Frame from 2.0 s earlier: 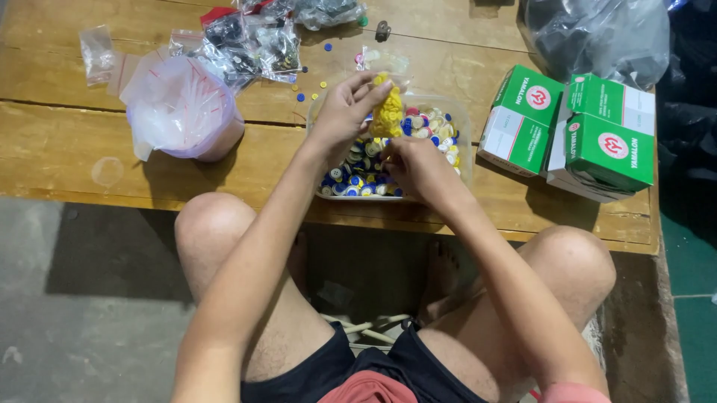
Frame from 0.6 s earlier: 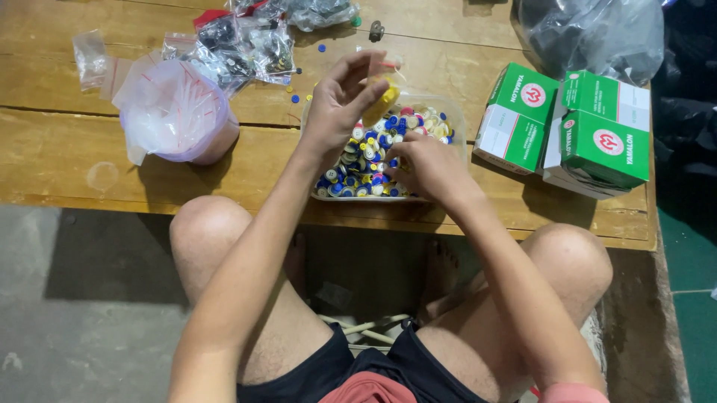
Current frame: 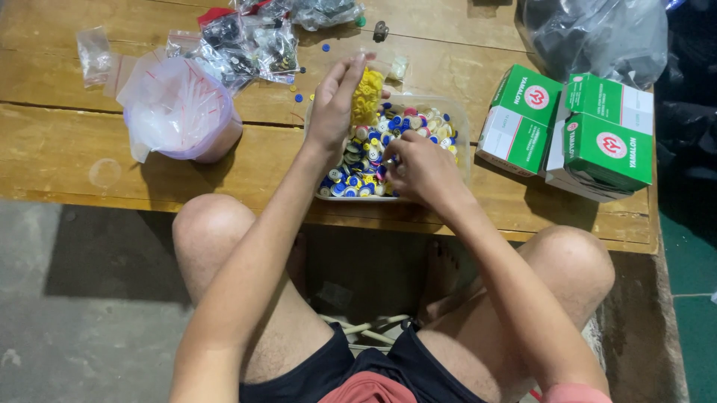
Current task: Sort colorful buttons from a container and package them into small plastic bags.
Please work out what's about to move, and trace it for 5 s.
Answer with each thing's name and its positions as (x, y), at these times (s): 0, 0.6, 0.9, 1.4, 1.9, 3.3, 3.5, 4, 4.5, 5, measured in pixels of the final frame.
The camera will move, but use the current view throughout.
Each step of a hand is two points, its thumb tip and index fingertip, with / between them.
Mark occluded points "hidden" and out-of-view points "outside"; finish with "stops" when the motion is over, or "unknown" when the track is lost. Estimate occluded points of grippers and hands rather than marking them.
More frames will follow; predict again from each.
small plastic bag of yellow buttons: (367, 94) (374, 99) (375, 101) (377, 108) (377, 108) (379, 116) (382, 118) (383, 120) (380, 117) (376, 115)
left hand: (362, 61)/(375, 56) (377, 71)/(383, 66) (379, 74)/(386, 67) (385, 78)/(391, 76) (385, 78)/(389, 75) (407, 131)/(405, 100) (408, 139)/(408, 105) (411, 131)/(412, 113) (404, 121)/(404, 116) (392, 120)/(396, 108)
right hand: (390, 171)/(387, 162) (376, 171)/(378, 171) (372, 179)/(365, 175) (360, 192)/(361, 179) (355, 180)/(356, 179) (412, 114)/(407, 113) (408, 115)/(405, 114) (411, 115)/(405, 117) (411, 119)/(402, 120) (409, 120)/(398, 121)

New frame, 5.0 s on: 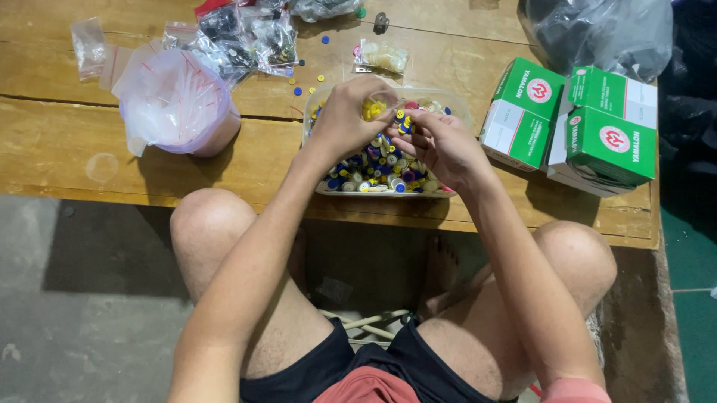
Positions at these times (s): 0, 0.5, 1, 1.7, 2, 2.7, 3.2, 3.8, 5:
small plastic bag of yellow buttons: (375, 109) (377, 113) (380, 115) (377, 116) (378, 111) (377, 116) (371, 108) (386, 121) (376, 122)
handful of yellow buttons: (404, 121) (403, 125) (409, 125) (402, 128) (402, 126) (405, 127) (402, 124) (409, 130) (428, 122)
left hand: (392, 113)/(396, 101) (400, 122)/(400, 108) (409, 126)/(409, 110) (399, 126)/(397, 118) (395, 115)/(396, 108) (397, 130)/(397, 123) (393, 113)/(394, 104) (406, 130)/(403, 120) (411, 144)/(387, 115)
right hand: (409, 114)/(398, 114) (405, 120)/(399, 113) (421, 109)/(403, 118) (407, 121)/(398, 117) (409, 117)/(398, 113) (407, 116)/(397, 112) (410, 114)/(398, 109) (408, 115)/(397, 113) (438, 133)/(411, 104)

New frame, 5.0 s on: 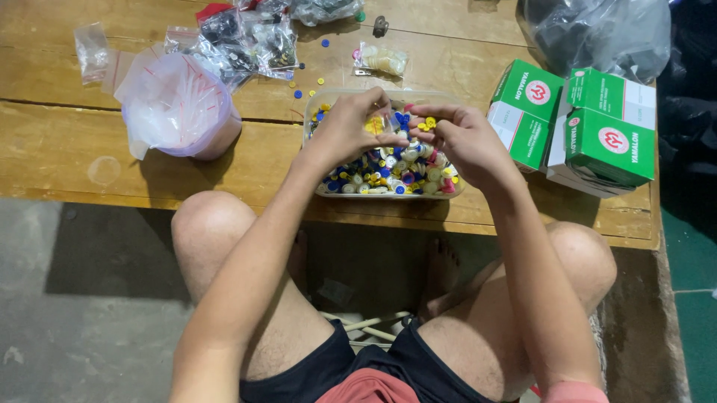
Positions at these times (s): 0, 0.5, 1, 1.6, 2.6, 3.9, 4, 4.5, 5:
small plastic bag of yellow buttons: (375, 124) (392, 131) (394, 130) (402, 116) (427, 44) (404, 61) stops
purple tub of empty zip bags: (181, 106) (181, 106) (181, 106) (181, 106) (181, 106) (181, 106) (181, 106) (238, 116) (251, 126)
left hand: (410, 146)/(386, 117) (418, 149)/(398, 123) (413, 145)/(399, 121) (421, 137)/(410, 96) (380, 151)/(358, 140) (328, 79)/(310, 68) (289, 90)/(250, 70) (294, 125)/(292, 106) (293, 105)/(276, 87)
right hand: (437, 135)/(411, 106) (434, 121)/(429, 91) (409, 125)/(419, 94) (415, 121)/(413, 108) (438, 30)/(444, 32) (412, 145)/(412, 132) (417, 141)/(421, 127) (414, 143)/(416, 139) (412, 139)/(414, 135)

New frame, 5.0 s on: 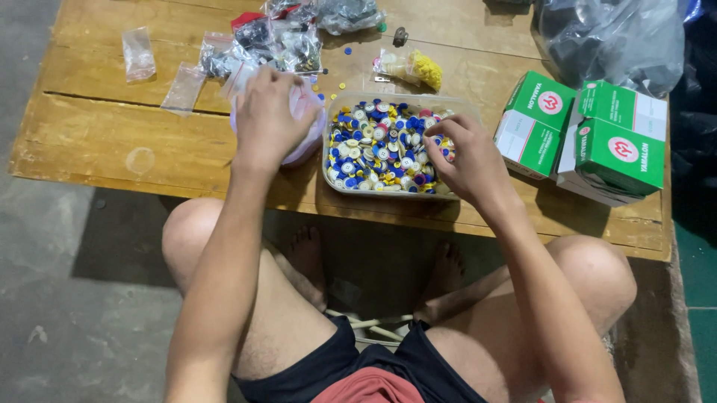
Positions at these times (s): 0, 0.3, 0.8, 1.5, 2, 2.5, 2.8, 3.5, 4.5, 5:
clear zip bag for white buttons: hidden hidden (392, 116) (411, 103) (422, 112) (403, 151) (401, 158) (407, 153) (406, 128) (408, 132)
left hand: (316, 105)/(302, 87) (312, 122)/(314, 116) (395, 105)/(403, 102) (403, 91)/(407, 82) (412, 88)/(424, 86) (437, 109)/(432, 132) (438, 121)/(430, 157) (430, 135)/(429, 154) (426, 130)/(419, 123) (429, 150)/(425, 115)
right hand: (426, 139)/(428, 136) (429, 138)/(427, 133) (414, 123)/(403, 115) (433, 112)/(431, 101) (457, 106)/(451, 113) (424, 139)/(422, 128) (423, 142)/(426, 136) (422, 150)/(415, 138) (435, 154)/(430, 147) (429, 162)/(429, 161)

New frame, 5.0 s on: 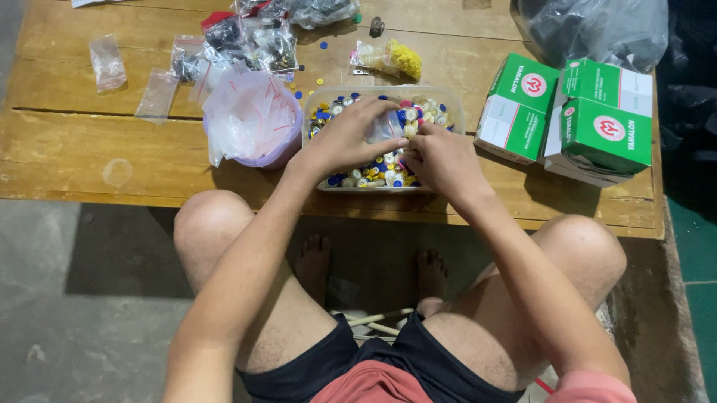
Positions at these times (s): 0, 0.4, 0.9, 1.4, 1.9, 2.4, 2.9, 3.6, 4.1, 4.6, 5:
left hand: (407, 143)/(402, 107) (400, 157)/(399, 109) (406, 160)/(408, 115) (407, 110)/(405, 106) (402, 107)/(406, 103) (404, 150)/(405, 108) (410, 153)/(412, 105) (405, 116)/(400, 103) (401, 122)/(398, 106) (407, 119)/(402, 98) (417, 135)/(410, 104)
right hand: (413, 155)/(412, 153) (414, 139)/(407, 132) (409, 139)/(405, 119) (420, 122)/(413, 113) (415, 157)/(409, 149) (417, 141)/(416, 132) (409, 127)/(411, 117) (406, 136)/(409, 124) (410, 124)/(415, 116) (417, 113)/(420, 109) (414, 114)/(412, 111)

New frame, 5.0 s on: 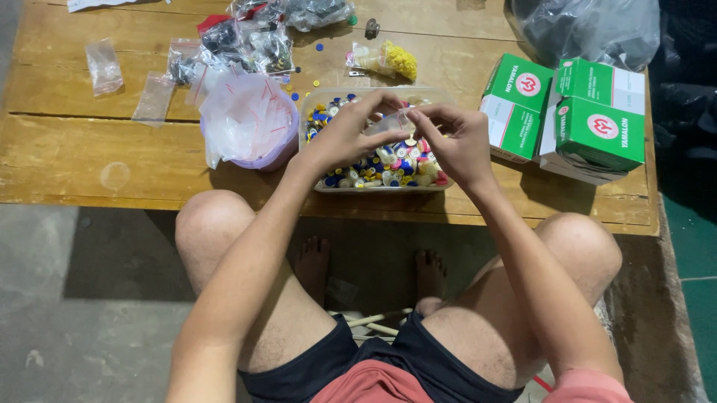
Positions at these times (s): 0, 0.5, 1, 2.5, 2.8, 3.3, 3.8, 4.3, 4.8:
clear zip bag for white buttons: (389, 124) (381, 107) (383, 111) (386, 125) (387, 124) (386, 118) (368, 89) (371, 93) (369, 102)
left hand: (412, 135)/(406, 104) (396, 102)/(394, 95) (399, 107)/(397, 105) (405, 141)/(408, 106) (409, 140)/(411, 104) (395, 98)/(401, 93) (356, 60)/(384, 72) (365, 69)/(385, 83) (393, 94)/(392, 95)
right hand: (409, 114)/(408, 111) (407, 154)/(402, 147) (389, 161)/(392, 155) (411, 123)/(407, 113) (415, 114)/(409, 107) (426, 102)/(420, 97) (375, 157)/(378, 137) (382, 145)/(381, 140) (398, 144)/(395, 134)

